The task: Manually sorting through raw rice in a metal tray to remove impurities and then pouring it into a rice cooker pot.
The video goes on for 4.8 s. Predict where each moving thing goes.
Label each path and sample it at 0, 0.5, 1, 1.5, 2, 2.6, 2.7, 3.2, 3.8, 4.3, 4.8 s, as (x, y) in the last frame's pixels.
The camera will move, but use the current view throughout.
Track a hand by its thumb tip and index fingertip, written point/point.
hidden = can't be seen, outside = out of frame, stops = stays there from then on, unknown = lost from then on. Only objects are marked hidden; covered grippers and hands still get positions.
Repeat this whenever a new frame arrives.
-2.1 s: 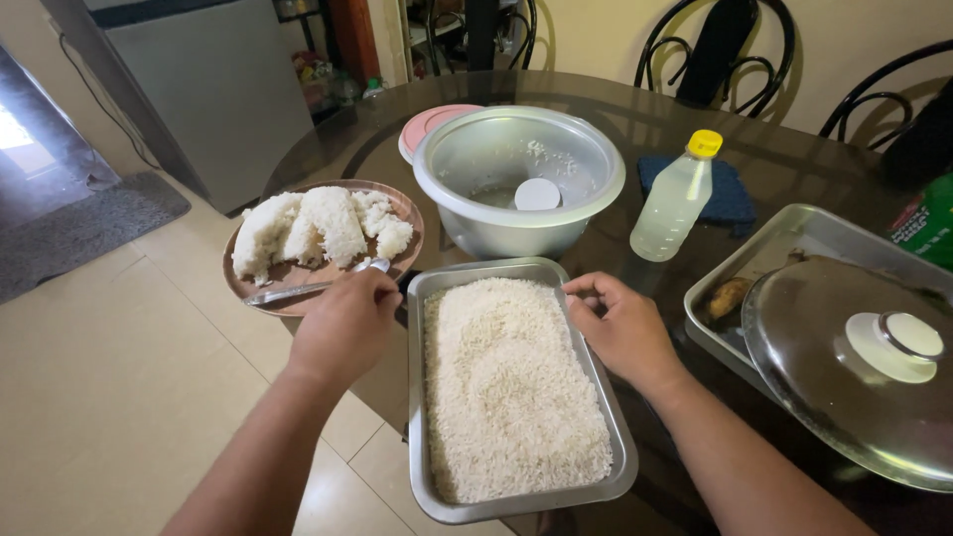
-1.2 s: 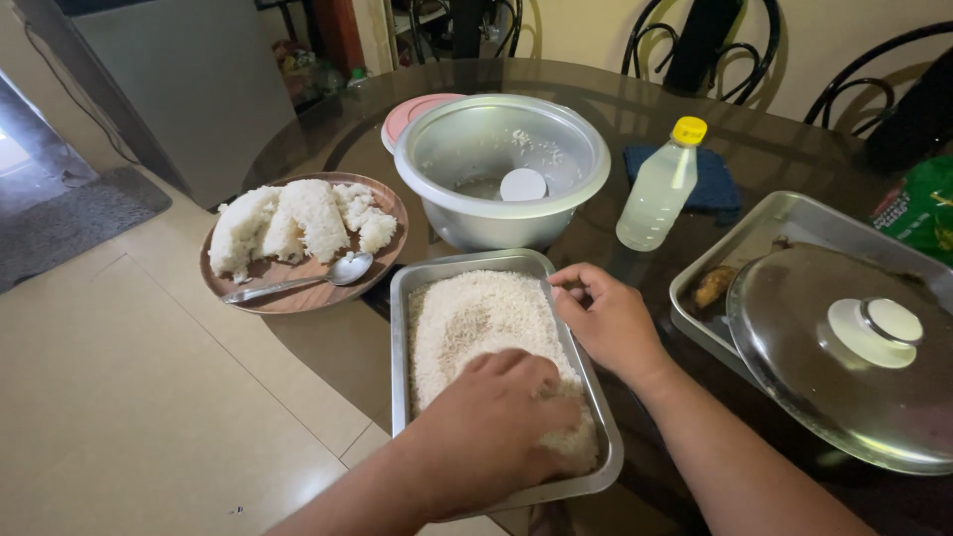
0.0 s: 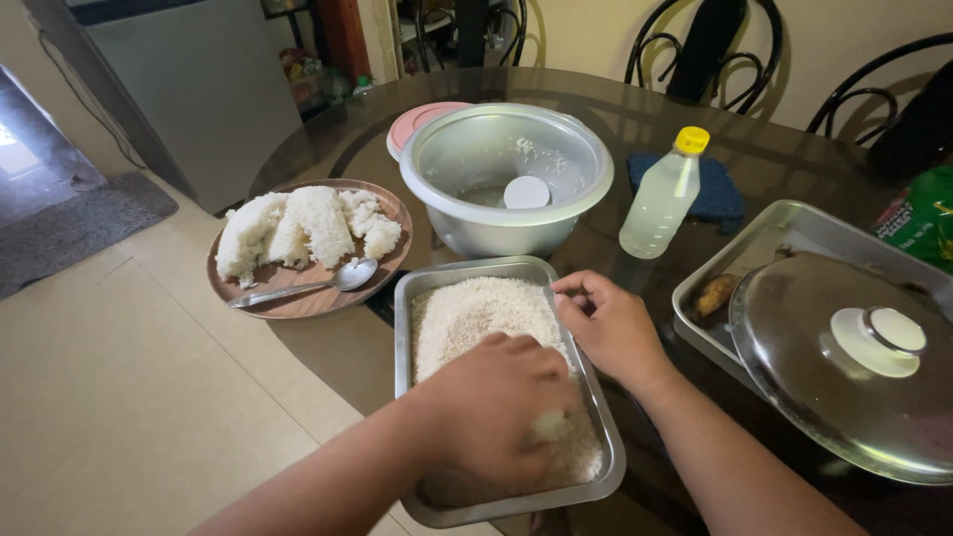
left hand: (538, 445)/(564, 406) (506, 291)/(509, 280) (482, 281)/(475, 281) (487, 263)/(484, 265) (516, 275)/(531, 293) (413, 259)/(408, 268) (392, 271)/(382, 279) (399, 307)/(403, 289) (549, 416)/(542, 380) (544, 403)/(538, 384) (546, 402)/(538, 390)

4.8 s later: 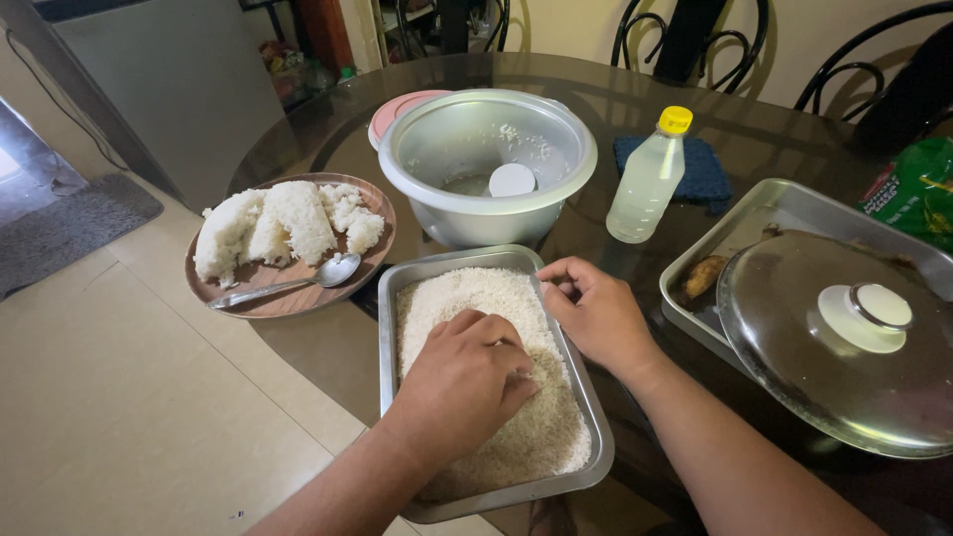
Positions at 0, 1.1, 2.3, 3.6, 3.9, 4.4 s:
left hand: (528, 391)/(520, 378) (527, 387)/(525, 380) (529, 383)/(527, 379) (530, 361)/(522, 350) stops

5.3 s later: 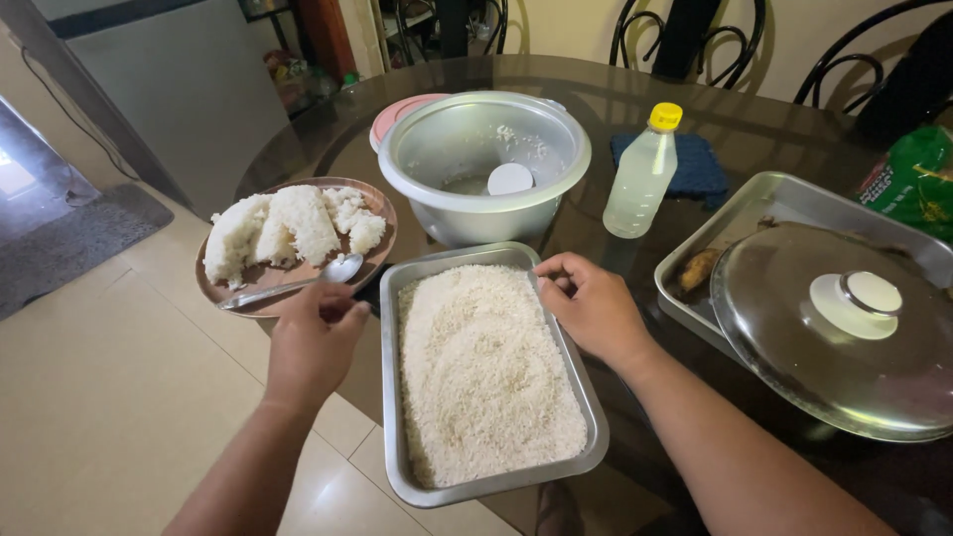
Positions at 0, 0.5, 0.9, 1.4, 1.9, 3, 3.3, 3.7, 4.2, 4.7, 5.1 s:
left hand: (361, 306)/(350, 298) (535, 445)/(538, 392) (533, 441)/(537, 381) (505, 392)/(535, 352) (509, 341)/(514, 312) (596, 456)/(560, 468) (601, 446)/(566, 473) (542, 372)/(539, 372) (522, 280)/(512, 327) (469, 316)/(483, 297) (441, 277)/(445, 257)

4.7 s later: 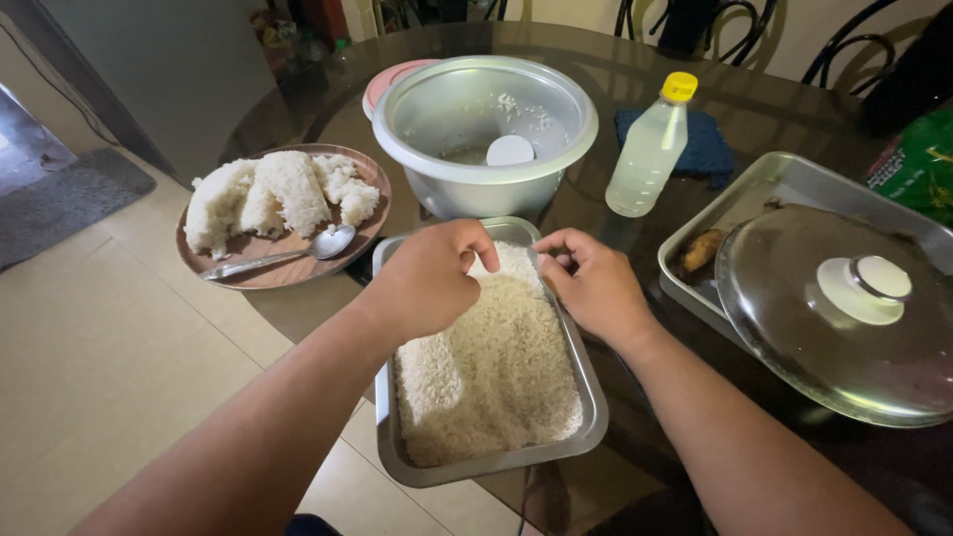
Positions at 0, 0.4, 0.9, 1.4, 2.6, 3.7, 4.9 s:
left hand: (472, 289)/(486, 270) (443, 248)/(447, 227) (393, 232)/(407, 229) (378, 250)/(394, 223) (377, 253)/(397, 232) stops
right hand: (542, 262)/(542, 248) (546, 257)/(546, 244) (540, 254)/(540, 241) (525, 254)/(526, 239) (444, 404)/(420, 401) (470, 354)/(447, 363) (470, 348)/(456, 357)

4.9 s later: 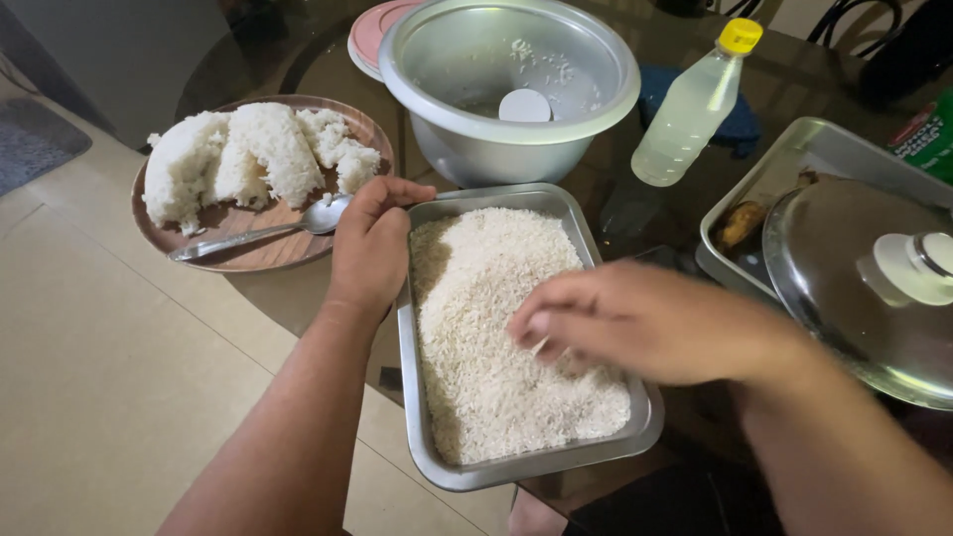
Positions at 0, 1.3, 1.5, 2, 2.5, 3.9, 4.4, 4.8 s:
right hand: (545, 330)/(519, 339) (559, 369)/(529, 362) (578, 307)/(551, 297) (573, 303)/(540, 295) (578, 289)/(534, 289) (572, 356)/(543, 349) (569, 343)/(544, 326) (548, 365)/(536, 351)

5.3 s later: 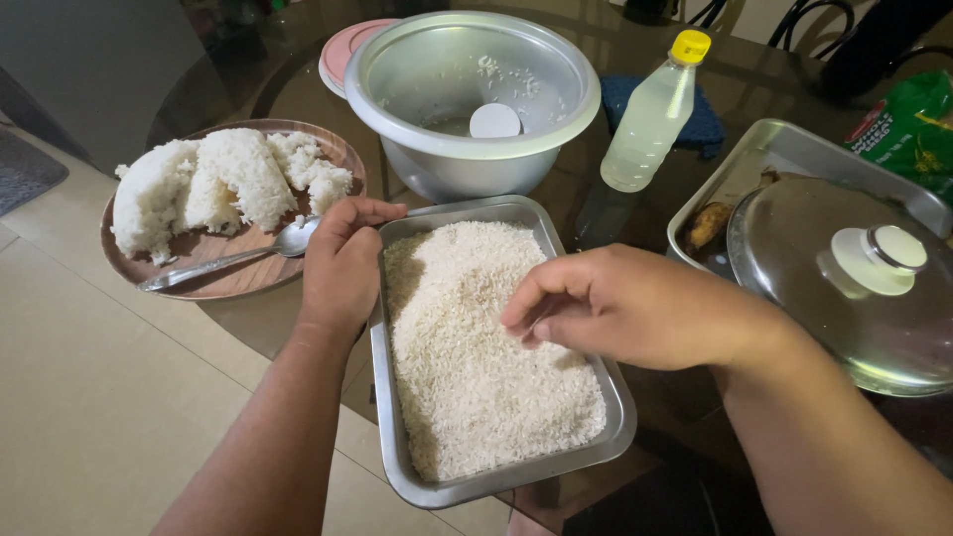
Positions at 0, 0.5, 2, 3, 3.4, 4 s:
right hand: (544, 337)/(512, 328) (541, 383)/(526, 368) (496, 420)/(492, 408) (536, 350)/(521, 336) (525, 332)/(504, 318) (484, 369)/(482, 359)

